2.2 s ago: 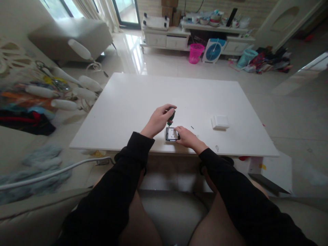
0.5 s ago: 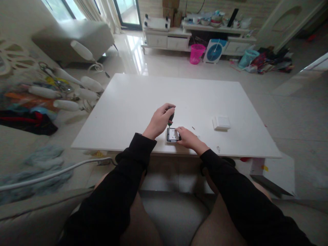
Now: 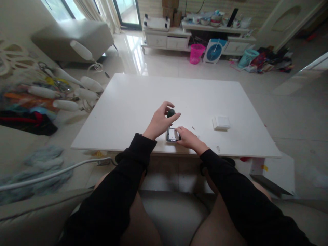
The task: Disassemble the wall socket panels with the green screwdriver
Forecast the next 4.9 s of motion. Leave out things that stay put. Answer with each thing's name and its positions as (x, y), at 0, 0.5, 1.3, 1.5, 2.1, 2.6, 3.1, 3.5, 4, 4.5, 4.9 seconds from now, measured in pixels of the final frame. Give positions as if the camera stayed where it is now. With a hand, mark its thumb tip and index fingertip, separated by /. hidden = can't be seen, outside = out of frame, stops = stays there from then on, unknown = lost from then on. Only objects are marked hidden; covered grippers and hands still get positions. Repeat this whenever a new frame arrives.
left hand: (179, 114)/(175, 110) (178, 116)/(173, 109) (176, 121)/(176, 112) (178, 123)/(171, 112) (175, 122)/(170, 111) (177, 123)/(170, 112) (176, 125)/(171, 117) (172, 127)/(172, 124) (173, 121)/(176, 111) (178, 118)/(174, 112) (176, 122)/(175, 116)

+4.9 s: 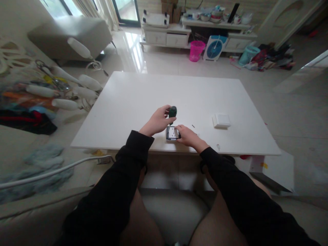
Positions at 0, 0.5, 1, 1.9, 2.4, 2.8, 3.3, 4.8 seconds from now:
green-handled screwdriver: (172, 113) (166, 110) (168, 127) (169, 127) (169, 127) (169, 129) (169, 129) (162, 122)
left hand: (176, 120)/(174, 114) (173, 113)/(170, 111) (167, 132)/(166, 132) (166, 133)/(166, 134) (167, 133)/(166, 134) (168, 133)/(166, 131) (168, 133)/(166, 131) (176, 119)/(170, 121)
right hand: (178, 139)/(174, 131) (178, 140)/(174, 131) (178, 139)/(174, 131) (177, 139)/(174, 131) (178, 138)/(174, 131) (178, 138)/(175, 131) (177, 138)/(174, 131) (186, 122)/(184, 123)

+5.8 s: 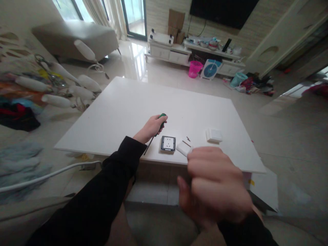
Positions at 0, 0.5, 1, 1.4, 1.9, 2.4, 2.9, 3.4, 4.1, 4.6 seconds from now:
green-handled screwdriver: (158, 127) (160, 127) (164, 127) (181, 132) (192, 134) (192, 134) (192, 134) (191, 134) (200, 132) (197, 132)
black-framed socket module: (168, 143) (168, 143) (168, 143) (168, 143) (168, 143) (170, 143) (171, 144) (166, 125) (165, 125) (159, 124)
left hand: (166, 117)/(166, 122) (167, 117)/(167, 123) (171, 116)/(171, 123) (188, 126)/(186, 127) (180, 141)/(179, 134) (171, 147)/(171, 141) (170, 152)/(173, 138) (165, 121)/(169, 118) (167, 124)/(166, 122) (164, 125)/(158, 120)

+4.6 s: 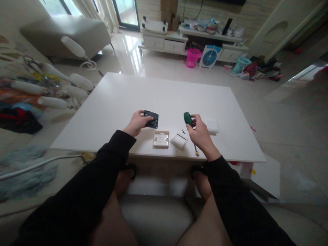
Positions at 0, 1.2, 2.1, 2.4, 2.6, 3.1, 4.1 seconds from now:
green-handled screwdriver: (189, 124) (187, 126) (185, 127) stops
black-framed socket module: (150, 119) (162, 133) (166, 138) (166, 139) (164, 140) stops
white socket back box: (161, 139) (161, 139) (161, 139) (161, 139) (161, 139) (159, 144) (158, 148)
left hand: (155, 119)/(150, 115) (160, 138)/(164, 129) (165, 143)/(167, 136) (168, 147)/(168, 134) (159, 149)/(164, 129) (157, 152)/(156, 133) (157, 134)/(165, 136)
right hand: (187, 125)/(188, 118) (184, 127)/(185, 120) (183, 128)/(184, 121) (183, 128)/(184, 121) (183, 128)/(184, 121) (183, 129)/(183, 122) (182, 131)/(181, 124)

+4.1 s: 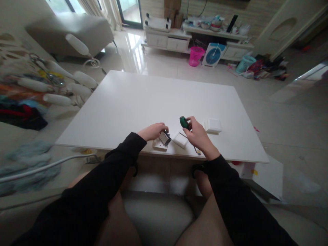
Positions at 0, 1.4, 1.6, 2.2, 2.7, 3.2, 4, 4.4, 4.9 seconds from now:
green-handled screwdriver: (186, 126) (192, 126) (188, 128) (187, 129) (166, 139) (164, 143) (185, 135) (185, 133) (171, 132)
white socket cover plate: (180, 139) (180, 139) (180, 139) (180, 139) (180, 139) (180, 139) (180, 141) (181, 141) (161, 136)
right hand: (184, 129)/(184, 122) (187, 129)/(189, 126) (185, 131)/(186, 130) (186, 132)/(188, 130) (163, 141)/(162, 142) (164, 145)/(162, 142) (182, 139)/(185, 136) (186, 136)/(186, 135) (171, 135)/(168, 132)

